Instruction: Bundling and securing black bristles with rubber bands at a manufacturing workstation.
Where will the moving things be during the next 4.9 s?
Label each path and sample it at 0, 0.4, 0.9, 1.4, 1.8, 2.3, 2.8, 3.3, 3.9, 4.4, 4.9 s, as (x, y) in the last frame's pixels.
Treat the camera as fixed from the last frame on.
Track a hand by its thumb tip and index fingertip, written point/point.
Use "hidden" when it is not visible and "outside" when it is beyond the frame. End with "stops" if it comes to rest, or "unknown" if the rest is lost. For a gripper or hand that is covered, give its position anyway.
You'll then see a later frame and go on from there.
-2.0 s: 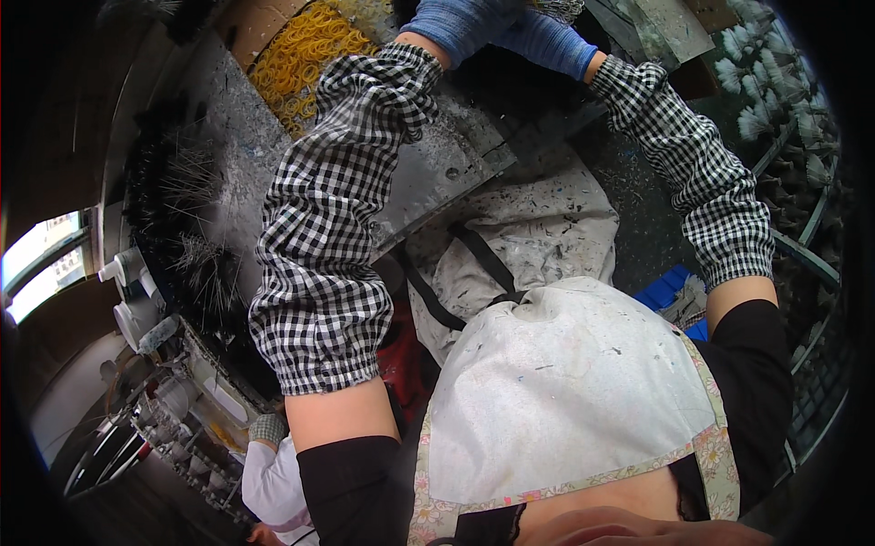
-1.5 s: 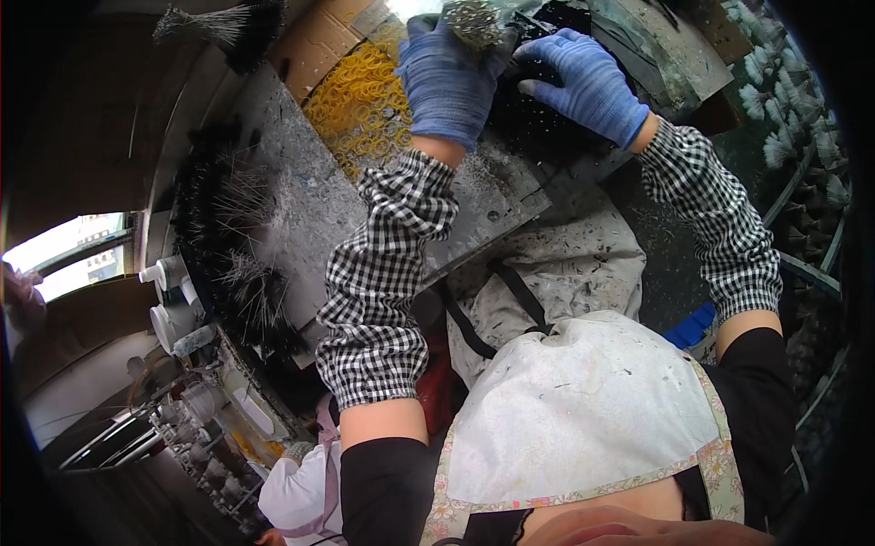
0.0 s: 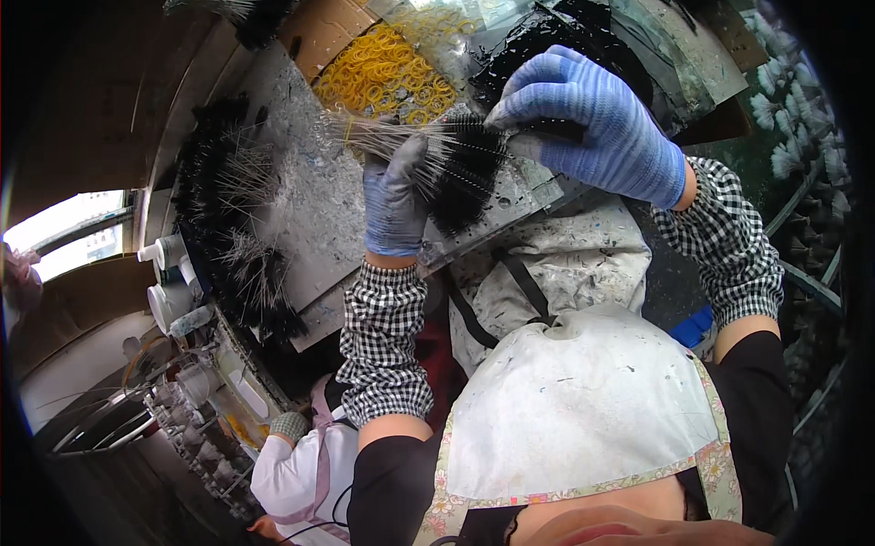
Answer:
rubber-banded bundle of black wire brushes: (427, 158) (430, 121) (490, 65) (553, 41) (558, 44) (569, 42) (413, 97) (340, 202) (361, 190) (360, 195) (364, 197)
left hand: (412, 145)/(419, 123) (431, 103)/(426, 82) (503, 32)/(497, 5) (529, 45)/(542, 27) (532, 47)/(544, 26) (541, 50)/(553, 31) (441, 100)/(416, 70) (354, 218)/(349, 194) (329, 215)/(342, 178) (317, 228)/(342, 182) (312, 222)/(341, 182)
right hand: (527, 146)/(513, 124) (489, 141)/(493, 122) (522, 82)/(516, 53) (531, 68)/(524, 57) (533, 71)/(528, 63) (542, 70)/(535, 53) (569, 99)/(577, 74) (521, 234)/(521, 220) (527, 228)/(532, 216) stops

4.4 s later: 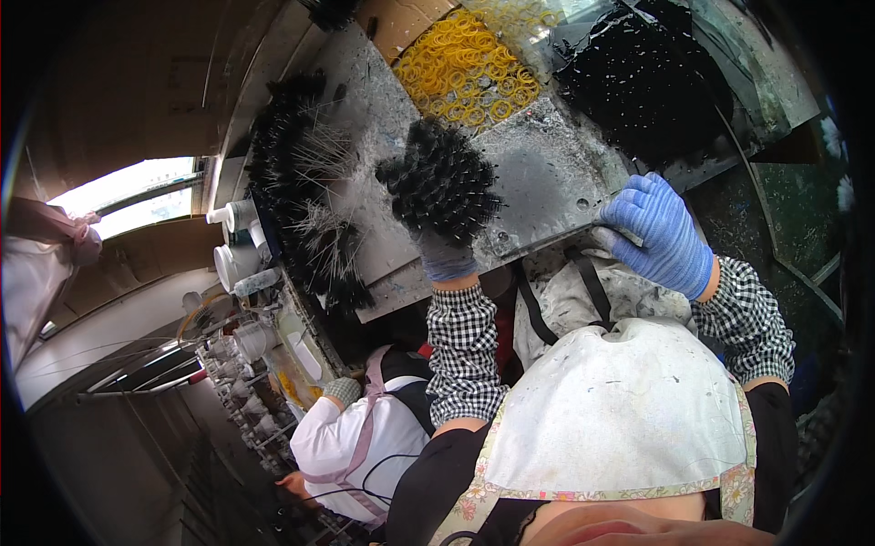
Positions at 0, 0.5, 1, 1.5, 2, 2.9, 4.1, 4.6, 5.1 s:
rubber-banded bundle of black wire brushes: (439, 182) (442, 184) (446, 183) (513, 106) (524, 81) (517, 106) (571, 76) (630, 65) (633, 60)
left hand: (394, 210)/(421, 168) (389, 205)/(420, 167) (395, 179)/(420, 146) (468, 79)/(472, 60) (522, 36)/(518, 33) (513, 87)/(508, 46) (598, 45)/(593, 18) (610, 58)/(621, 44) (623, 66)/(634, 46)
right hand: (601, 238)/(607, 224) (601, 235)/(607, 222) (610, 215)/(615, 202) (675, 141)/(656, 114) (547, 111)/(559, 68) (565, 95)/(552, 95) (588, 68)/(584, 45) (618, 76)/(618, 75) (620, 84)/(620, 73)

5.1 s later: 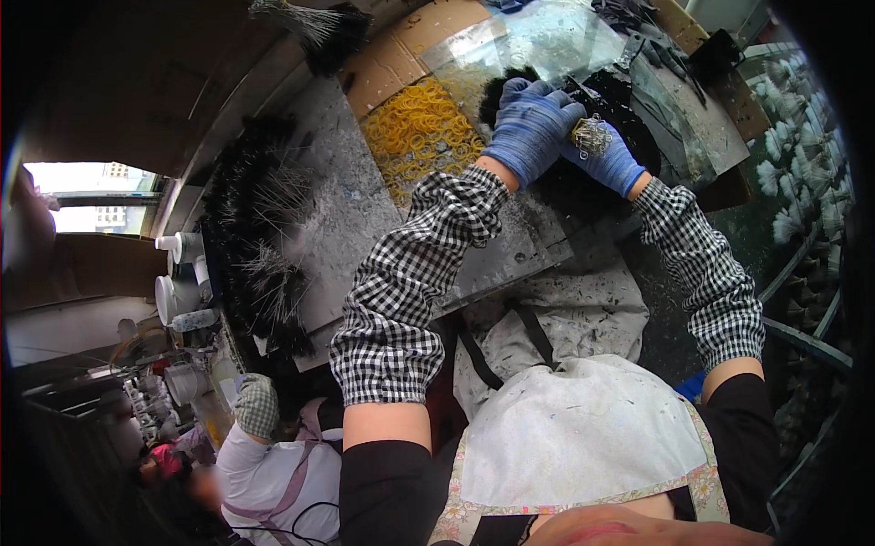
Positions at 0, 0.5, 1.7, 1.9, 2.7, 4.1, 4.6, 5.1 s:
rubber-banded bundle of black wire brushes: (574, 126) (498, 253) (225, 157) (248, 152) (304, 82) outside outside hidden
left hand: (565, 131)/(577, 112) (465, 227)/(487, 212) (232, 126)/(207, 135) (242, 117)/(224, 113) (286, 32)/(293, 21) outside outside (332, 299)/(276, 259)
right hand: (560, 149)/(562, 139) (515, 101)/(519, 90) (215, 115)/(220, 109) (219, 116)/(212, 112) outside outside unknown

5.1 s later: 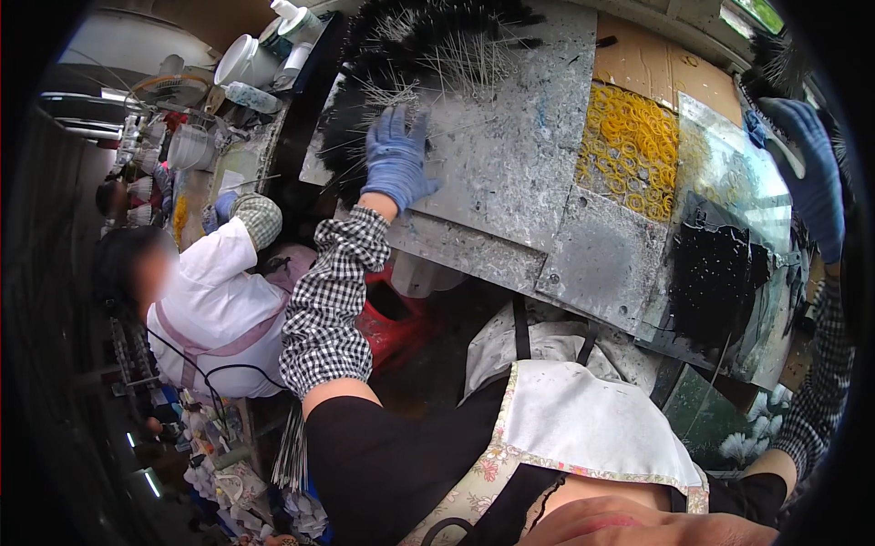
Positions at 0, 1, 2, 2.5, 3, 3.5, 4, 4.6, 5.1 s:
loose bunch of black wire brushes: (372, 136) (428, 147) (416, 189) (411, 193) (389, 175) (387, 120) (394, 147) (440, 129) (476, 140)
left hand: (436, 181)/(422, 106) (463, 148)/(474, 132) (438, 190)/(454, 167) (434, 196)/(448, 174) (407, 184)/(419, 169) (402, 111)/(399, 86) (346, 139)/(371, 108) (407, 136)/(443, 106) (437, 147)/(473, 119)
right hand: (774, 138)/(768, 104) (602, 129)/(581, 123) (494, 116)/(490, 105) (507, 165)/(488, 161) (587, 119)/(574, 110) (444, 131)/(438, 93) (529, 121)/(515, 103) (544, 199)/(547, 180) (558, 227)/(566, 211)

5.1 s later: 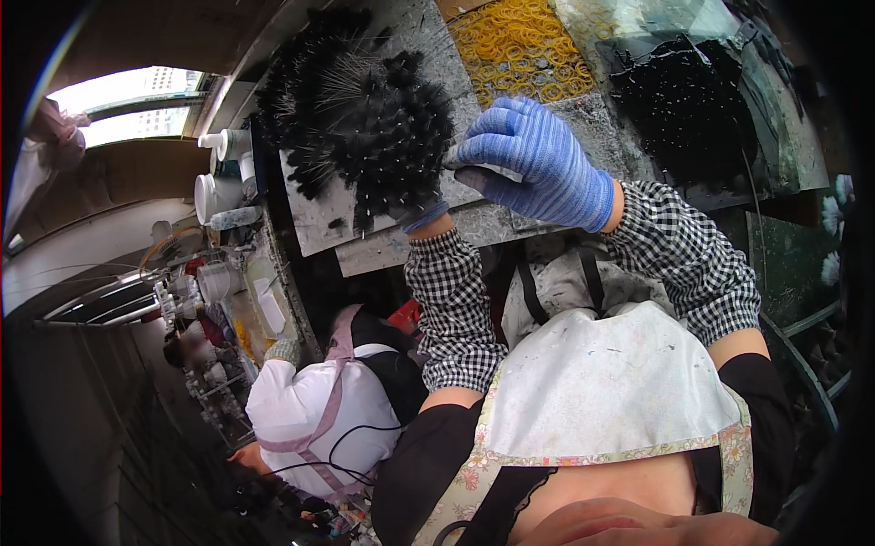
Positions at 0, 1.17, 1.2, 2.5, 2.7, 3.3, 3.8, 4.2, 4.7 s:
loose bunch of black wire brushes: (390, 147) (546, 156) (553, 148) (557, 151) (568, 200) (532, 158) (529, 142) (574, 140) (621, 153)
left hand: (366, 174)/(371, 135) (545, 135)/(541, 121) (552, 135)/(547, 121) (588, 164)/(568, 129) (585, 151)/(566, 121) (589, 156)/(573, 130) (558, 144)/(545, 114) (559, 165)/(547, 142) (428, 113)/(414, 81)
right hand: (470, 174)/(459, 158) (628, 103)/(617, 80) (602, 113)/(592, 93) (384, 353)/(329, 317) (475, 160)/(438, 123) (491, 196)/(467, 160) (543, 204)/(511, 91) (564, 177)/(554, 135) (589, 161)/(589, 138)

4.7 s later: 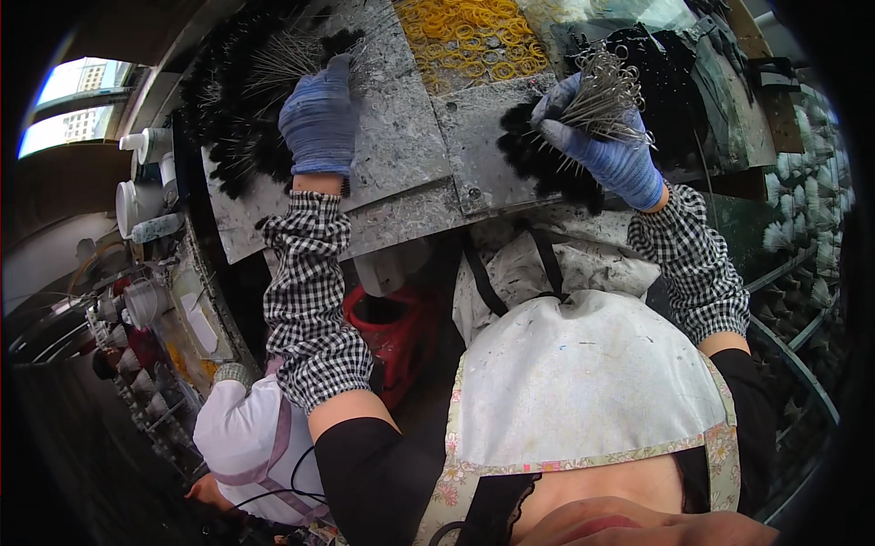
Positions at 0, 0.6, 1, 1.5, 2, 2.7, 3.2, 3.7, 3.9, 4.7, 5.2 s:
loose bunch of black wire brushes: (581, 126) (520, 132) (516, 133) (534, 174) (516, 146) (528, 143) (515, 158) (522, 148) (530, 147) (499, 149) hidden
left hand: (364, 91)/(352, 56) (564, 156)/(553, 95) (563, 133)/(553, 109) (553, 131)/(542, 89) (510, 78)/(485, 32) (540, 81)/(552, 63) (564, 139)/(565, 135) (548, 68)/(553, 51) (578, 91)/(588, 76) (535, 108)/(543, 95) (684, 86)/(705, 79)
right hand: (547, 134)/(545, 111) (494, 170)/(483, 126) (517, 112)/(467, 28) (489, 158)/(443, 25) (500, 175)/(460, 112) (497, 120)/(489, 119) (504, 167)/(498, 139) (487, 130)/(492, 113) (494, 136)/(499, 108) (473, 155)/(476, 128) (593, 92)/(602, 67)

